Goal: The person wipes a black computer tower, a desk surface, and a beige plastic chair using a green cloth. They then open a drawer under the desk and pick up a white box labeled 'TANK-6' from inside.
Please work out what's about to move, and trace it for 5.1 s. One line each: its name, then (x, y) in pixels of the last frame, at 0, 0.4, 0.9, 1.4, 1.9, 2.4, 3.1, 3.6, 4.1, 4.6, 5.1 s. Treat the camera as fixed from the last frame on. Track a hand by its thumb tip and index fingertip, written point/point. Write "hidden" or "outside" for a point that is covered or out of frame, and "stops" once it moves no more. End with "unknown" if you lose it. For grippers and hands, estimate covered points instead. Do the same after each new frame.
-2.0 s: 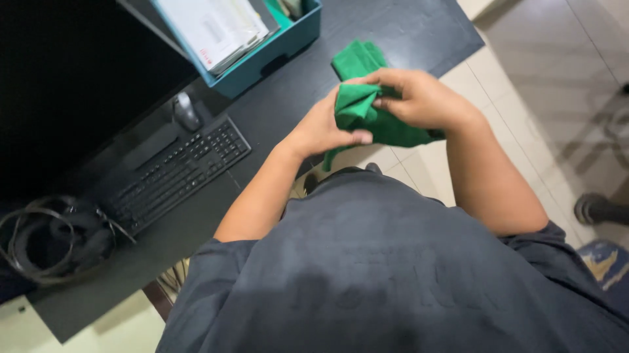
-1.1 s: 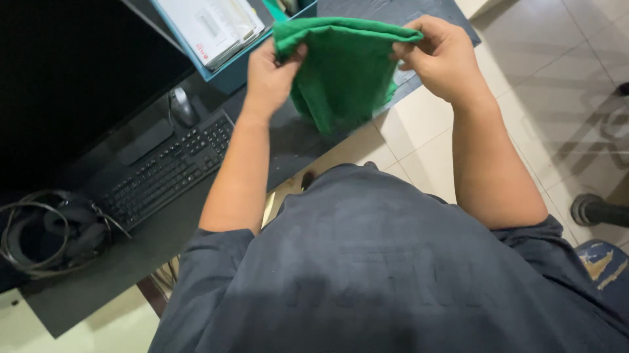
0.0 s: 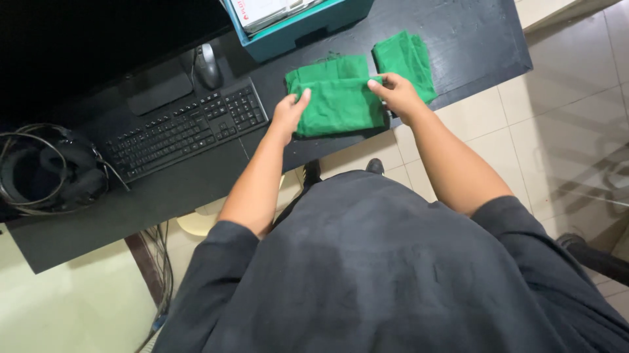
green cloth: (336, 98) (334, 97) (329, 108) (330, 106) (327, 103) (342, 105) (329, 111) (325, 98) (323, 103) (326, 119) (329, 120)
left hand: (312, 99)/(308, 102) (310, 111)/(306, 108) (298, 111)/(288, 103) (310, 123)/(292, 115) (305, 126)/(289, 119) (324, 109)/(327, 91) (303, 133)/(308, 129) (302, 97)/(297, 109) (301, 100)/(296, 110) (304, 110)/(298, 118) (305, 127)/(290, 123)
right hand: (369, 88)/(372, 85) (365, 107)/(368, 100) (365, 113)/(369, 105) (362, 107)/(374, 96) (359, 116)/(363, 108) (366, 98)/(357, 69) (358, 129)/(353, 118) (342, 91)/(359, 89) (338, 102)/(357, 88) (340, 119)/(349, 99) (346, 122)/(349, 112)

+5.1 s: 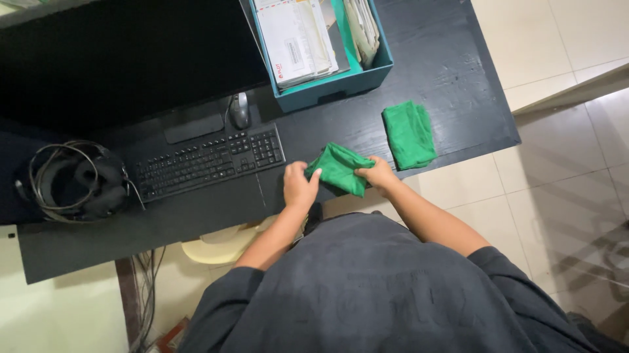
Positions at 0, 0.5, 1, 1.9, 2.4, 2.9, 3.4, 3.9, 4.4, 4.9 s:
green cloth: (341, 169) (354, 184) (349, 216) (299, 314) outside (285, 352) (323, 256) (367, 151) (367, 152) (366, 141)
left hand: (319, 172)/(306, 167) (349, 186)/(350, 184) (353, 218)/(351, 214) (283, 336)/(288, 319) outside outside (283, 275)/(277, 268) (350, 214)/(342, 208) (352, 190)/(346, 185) (395, 150)/(378, 128)
right hand: (355, 172)/(359, 164) (373, 192)/(373, 182) (369, 225)/(363, 201) (288, 316)/(287, 311) outside outside (325, 264)/(323, 253) (381, 148)/(386, 133) (390, 140)/(395, 119) (402, 138)/(408, 121)

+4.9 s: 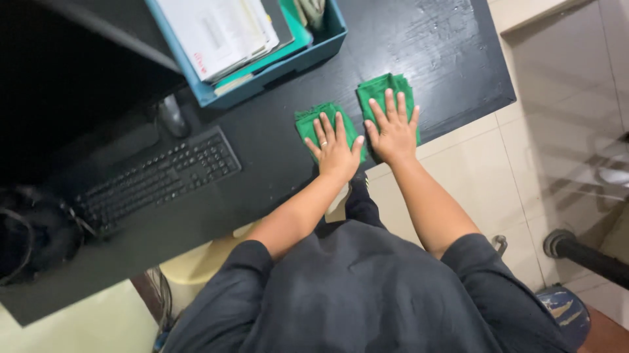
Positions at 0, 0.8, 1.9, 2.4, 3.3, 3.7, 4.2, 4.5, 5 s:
green cloth: (327, 130) (287, 134) (319, 125) (346, 149) (347, 189) (397, 255) (376, 219) (356, 166) (341, 144)
green cloth: (388, 106) (346, 97) (409, 183) (399, 226) (419, 288) (442, 306) (437, 279) (442, 256) (447, 192)
left hand: (362, 141)/(338, 116) (313, 145)/(308, 122) (335, 148)/(339, 125) (352, 178)/(364, 157) (345, 212)/(361, 195) (397, 261)/(412, 248) (380, 231)/(390, 211) (359, 183)/(367, 162) (372, 154)/(333, 116)
right hand: (369, 122)/(374, 98) (332, 109)/(326, 90) (411, 194)/(408, 174) (401, 239)/(409, 224) (425, 303)/(429, 290) (451, 322)/(456, 309) (446, 293)/(449, 279) (449, 264)/(450, 249) (451, 195)/(451, 180)

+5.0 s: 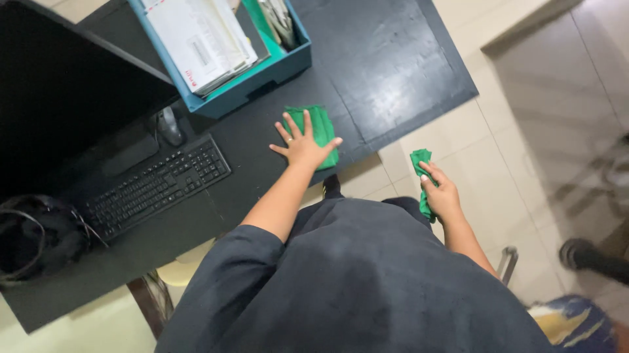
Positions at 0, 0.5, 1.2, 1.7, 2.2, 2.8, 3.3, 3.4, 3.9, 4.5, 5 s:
green cloth: (313, 135) (318, 132) (271, 123) (244, 31) (243, 28) (254, 51) (254, 51) (254, 51) (254, 51) (254, 51) hidden
green cloth: (424, 181) (429, 70) (377, 46) (375, 42) (375, 42) (371, 45) (334, 20) (330, 6) outside (403, 82) (410, 61)
left hand: (340, 141)/(304, 109) (337, 131)/(313, 114) (279, 105)/(256, 92) outside (248, 3)/outside (311, 90)/(297, 81) (314, 88)/(295, 79) (314, 88)/(294, 79) (314, 86)/(295, 76) (314, 86)/(295, 79) (306, 136)/(282, 133)
right hand: (422, 178)/(420, 164) (426, 84)/(417, 71) (369, 65)/(358, 53) (369, 62)/(358, 49) (368, 62)/(357, 49) (362, 65)/(354, 50) (327, 43)/(314, 30) (322, 27)/(310, 13) (389, 8)/outside (398, 105)/(385, 92) (391, 75)/(393, 53)

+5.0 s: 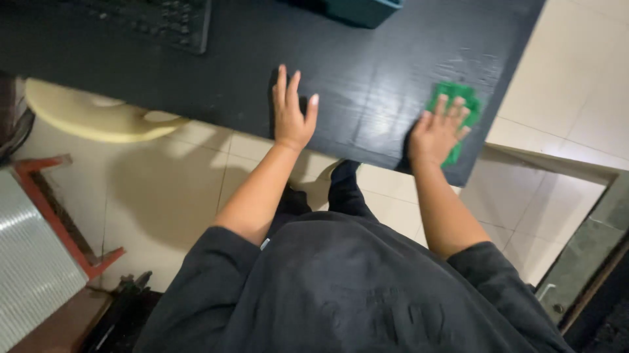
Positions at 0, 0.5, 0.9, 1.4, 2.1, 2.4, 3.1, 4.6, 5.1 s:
green cloth: (451, 118) (276, 112) (363, 101) (253, 37) (405, 108) (262, 78) (267, 86) (442, 125) (430, 51)
left hand: (312, 96)/(292, 70) (223, 79)/(213, 62) (233, 80)/(222, 60) (230, 83)/(223, 63) (231, 85)/(225, 64) (229, 84)/(223, 64) (231, 85)/(224, 63) (383, 96)/(385, 70) (382, 96)/(385, 69)
right hand: (427, 113)/(446, 96) (262, 129)/(259, 103) (338, 106)/(349, 84) (238, 57)/(234, 27) (375, 110)/(387, 94) (249, 98)/(242, 73) (251, 105)/(247, 80) (417, 130)/(428, 107) (404, 62)/(412, 33)

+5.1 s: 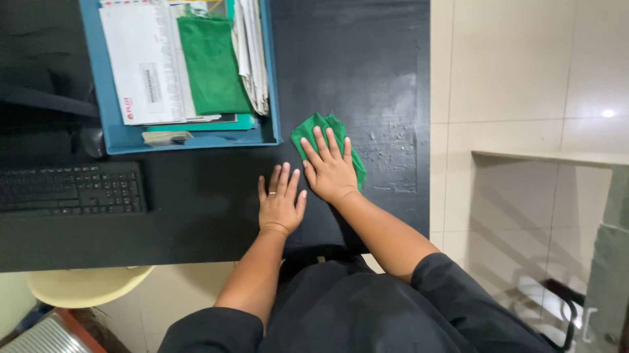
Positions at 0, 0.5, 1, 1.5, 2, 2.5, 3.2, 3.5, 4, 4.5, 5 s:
green cloth: (326, 147) (334, 111) (417, 159) (353, 216) (411, 224) (408, 162) (368, 98) (401, 124) (351, 161) (325, 80) outside
left hand: (304, 193)/(296, 171) (303, 193)/(296, 171) (302, 194)/(296, 171) (302, 194)/(297, 172) (299, 194)/(297, 173) (298, 193)/(295, 171) (297, 192)/(295, 170) (297, 192)/(295, 170) (296, 193)/(293, 171) (326, 141)/(317, 120) (331, 133)/(318, 111)
right hand: (306, 164)/(303, 139) (314, 124)/(315, 97) (392, 159)/(409, 138) (329, 219)/(342, 198) (387, 216)/(407, 202) (381, 155)/(402, 137) (343, 109)/(348, 83) (373, 128)/(385, 104) (331, 174)/(332, 151) (307, 102)/(298, 79) outside

